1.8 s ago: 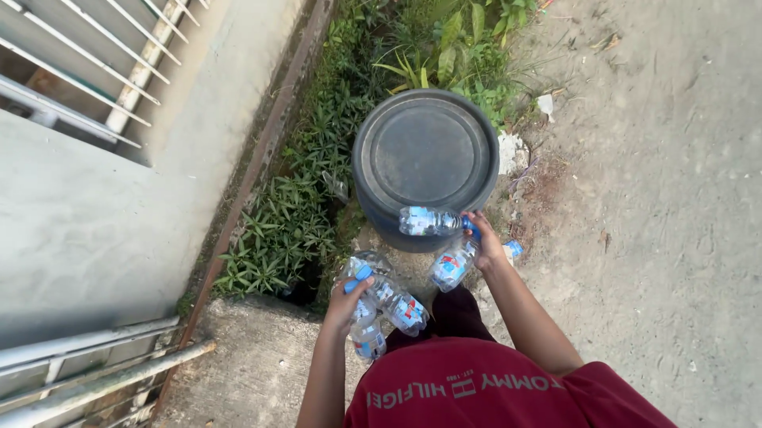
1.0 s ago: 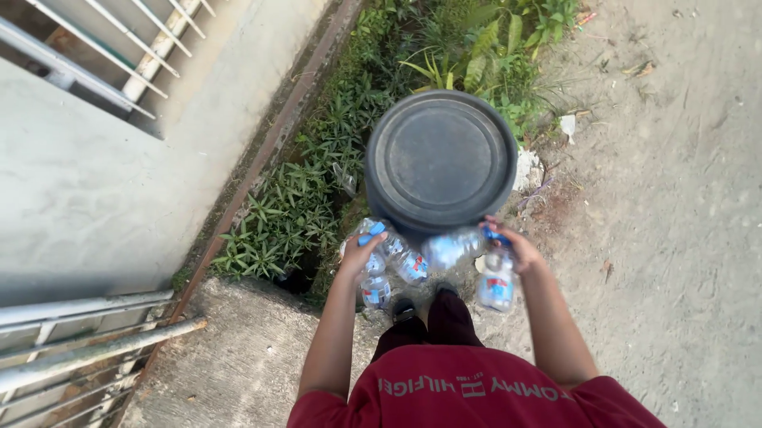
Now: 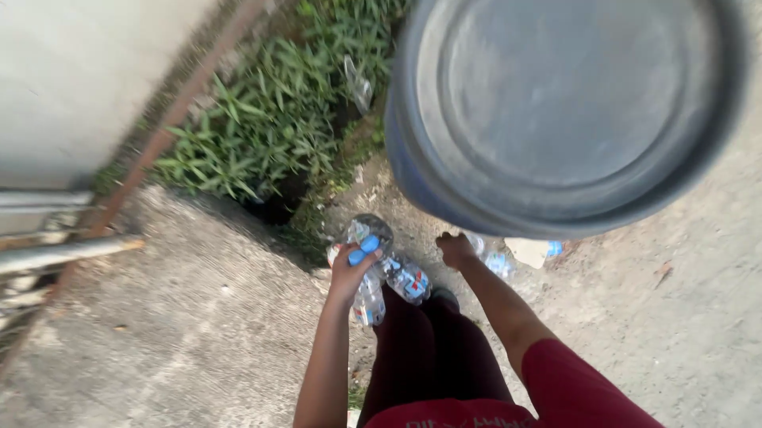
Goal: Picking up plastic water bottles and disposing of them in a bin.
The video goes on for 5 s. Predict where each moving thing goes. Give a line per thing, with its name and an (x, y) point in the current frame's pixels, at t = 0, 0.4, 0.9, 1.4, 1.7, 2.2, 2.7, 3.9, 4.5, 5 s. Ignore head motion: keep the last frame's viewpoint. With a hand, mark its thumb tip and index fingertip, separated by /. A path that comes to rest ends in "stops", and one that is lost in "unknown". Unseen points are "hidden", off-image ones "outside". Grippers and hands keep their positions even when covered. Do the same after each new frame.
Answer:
dark grey round bin lid: (569, 83) (569, 83) (569, 83) (569, 83) (602, 50) (627, 49) (621, 53) (629, 80) (674, 40) (643, 65)
bunch of three clear plastic bottles: (382, 271) (381, 259) (390, 272) (404, 306) (434, 292) (420, 266) (425, 234) (459, 278) (463, 257) (438, 263)
blue plastic barrel bin: (524, 131) (524, 131) (524, 131) (524, 131) (534, 102) (544, 103) (543, 107) (546, 139) (557, 127) (565, 111)
left hand: (379, 253)/(370, 256) (377, 246)/(375, 244) (381, 254)/(378, 255) (401, 279)/(392, 274) (442, 261)/(430, 253) (433, 230)/(412, 224) (445, 205)/(431, 199) (494, 237)/(464, 237) (500, 210)/(466, 214) (462, 230)/(439, 230)
right hand: (448, 254)/(441, 247) (443, 243)/(437, 237) (436, 251)/(435, 244) (479, 192)/(503, 153) (486, 183)/(516, 152) (546, 180)/(571, 157) (546, 203)/(567, 179) (558, 242)/(584, 200) (598, 186)/(642, 125) (533, 210)/(560, 170)

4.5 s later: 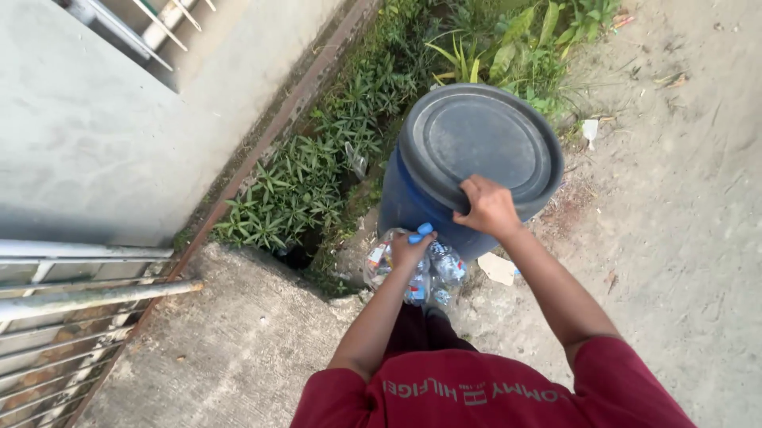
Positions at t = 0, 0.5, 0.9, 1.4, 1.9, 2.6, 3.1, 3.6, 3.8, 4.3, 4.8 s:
dark grey round bin lid: (481, 151) (484, 157) (486, 163) (484, 168) (488, 166) (497, 161) (492, 166) (489, 167) stops
bunch of three clear plastic bottles: (421, 264) (408, 271) (421, 259) (425, 260) (425, 264) (410, 265) (425, 250) (435, 259) (431, 264) (436, 277) (439, 273)
blue plastic barrel bin: (461, 187) (470, 176) (471, 184) (471, 188) (474, 188) (481, 185) (480, 192) stops
left hand: (436, 233)/(421, 239) (417, 247)/(407, 250) (443, 243)/(428, 236) (441, 252)/(428, 237) (445, 255)/(433, 242) (420, 240)/(408, 239) (412, 217)/(411, 224) (437, 224)/(426, 227) (436, 230)/(415, 234) (439, 235)/(432, 243) (441, 229)/(422, 242)
right hand: (457, 212)/(462, 186) (445, 229)/(449, 207) (445, 232)/(450, 209) (444, 237)/(450, 213) (459, 237)/(458, 207) (462, 228)/(464, 198) (456, 234)/(459, 204) (451, 234)/(455, 210) (446, 238)/(448, 215) (445, 240)/(447, 220) (453, 232)/(457, 205)

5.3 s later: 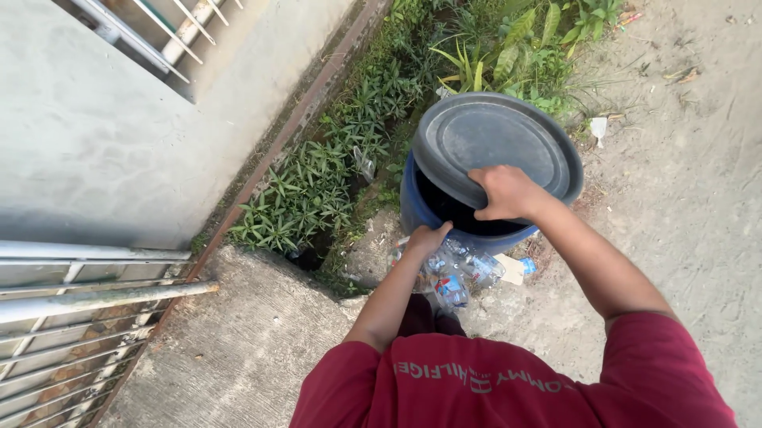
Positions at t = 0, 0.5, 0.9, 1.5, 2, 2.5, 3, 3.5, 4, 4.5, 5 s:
dark grey round bin lid: (498, 155) (583, 77) (623, 181) (612, 241) (589, 245) (549, 269) (443, 311) (375, 304) (387, 292) (384, 291) (384, 325)
bunch of three clear plastic bottles: (450, 272) (432, 269) (411, 281) (444, 193) (472, 201) (460, 218) (460, 218) hidden hidden hidden hidden
pair of clear plastic bottles: (449, 271) (449, 271) (449, 271) (449, 271) (449, 271) (449, 271) (449, 271) (449, 271) (444, 269) (453, 279) (431, 298)
left hand: (451, 222)/(434, 241) (435, 224)/(420, 243) (403, 240)/(404, 253) (427, 131)/(425, 157) (501, 167)/(484, 166) (528, 305)/(514, 276) (433, 335)/(436, 316) (378, 324)/(386, 311) (377, 310)/(384, 303) (379, 312)/(387, 304) (372, 335)/(381, 325)
right hand: (479, 214)/(474, 181) (598, 109)/(618, 84) (643, 182)/(660, 181) (624, 239)/(640, 242) (608, 243)/(617, 249) (559, 262)/(568, 262) (467, 305)/(466, 314) (443, 301)/(446, 291) (435, 282)/(434, 278) (436, 276)/(437, 269) (437, 305)/(427, 299)

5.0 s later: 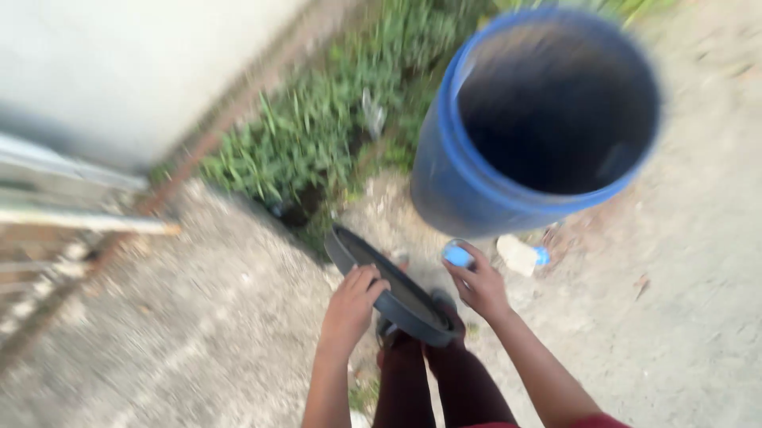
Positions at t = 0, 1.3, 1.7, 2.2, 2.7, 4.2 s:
dark grey round bin lid: (388, 287) (584, 89) (545, 96) (537, 105) (526, 119) hidden
left hand: (370, 299)/(384, 287) (479, 82)/(421, 60) (463, 122)/(418, 110) (460, 131)/(411, 140) (440, 91)/(403, 115) outside
right hand: (454, 274)/(443, 264) (683, 85)/(683, 76) (644, 84)/(661, 83) (630, 94)/(633, 122) (633, 50)/(627, 79) outside

